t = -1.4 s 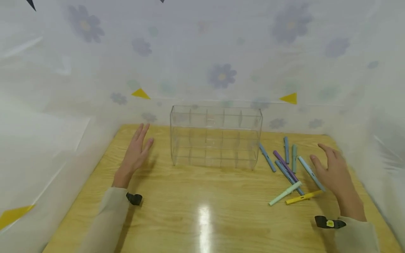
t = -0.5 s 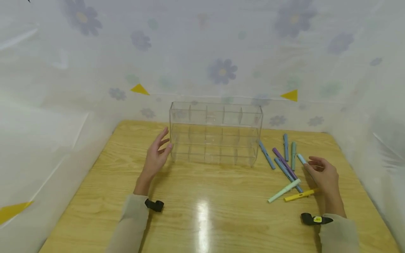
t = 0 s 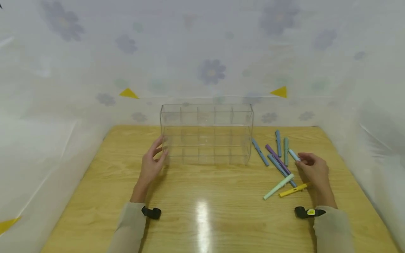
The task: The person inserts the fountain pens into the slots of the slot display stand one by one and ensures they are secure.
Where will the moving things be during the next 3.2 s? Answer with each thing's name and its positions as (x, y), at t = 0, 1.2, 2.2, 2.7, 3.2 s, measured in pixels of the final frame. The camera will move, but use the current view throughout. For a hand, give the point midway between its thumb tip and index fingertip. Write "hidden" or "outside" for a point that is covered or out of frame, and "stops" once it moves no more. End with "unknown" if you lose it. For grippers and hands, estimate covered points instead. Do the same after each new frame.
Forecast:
light blue fountain pen: (300, 163) (306, 155) (303, 153) (293, 154) (288, 151)
right hand: (300, 158) (306, 147) (304, 143) (302, 140) (296, 138)

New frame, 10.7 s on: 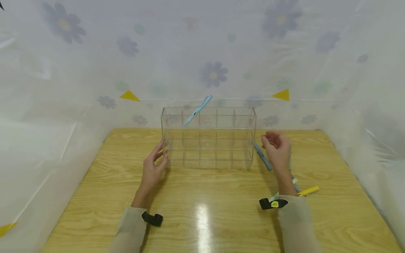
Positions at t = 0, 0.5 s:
right hand: (266, 136) (262, 143)

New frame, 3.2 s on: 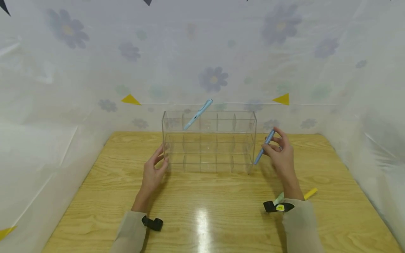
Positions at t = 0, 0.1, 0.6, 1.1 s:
steel blue fountain pen: (265, 147) (266, 146) (266, 143) (262, 138)
right hand: (271, 135) (273, 134) (277, 129) (275, 125)

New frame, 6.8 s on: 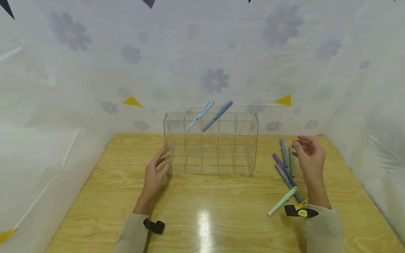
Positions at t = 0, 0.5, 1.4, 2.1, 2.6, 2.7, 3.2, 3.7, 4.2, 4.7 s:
sage green fountain pen: (292, 162) (292, 162) (292, 158) (299, 158) (299, 154) (299, 154) (297, 149) (291, 148) (286, 148) (280, 146)
right hand: (297, 140) (299, 149) (295, 159) (302, 155) (302, 148) (303, 146) (299, 142) (294, 138) (289, 136) (286, 132)

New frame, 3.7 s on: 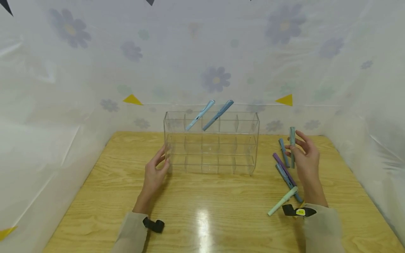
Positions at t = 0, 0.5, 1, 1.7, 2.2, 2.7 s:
sage green fountain pen: (292, 148) (287, 148) (281, 146) (265, 128) (258, 112) (250, 101)
right hand: (295, 138) (289, 136) (287, 131) (277, 113) (269, 98) (262, 87)

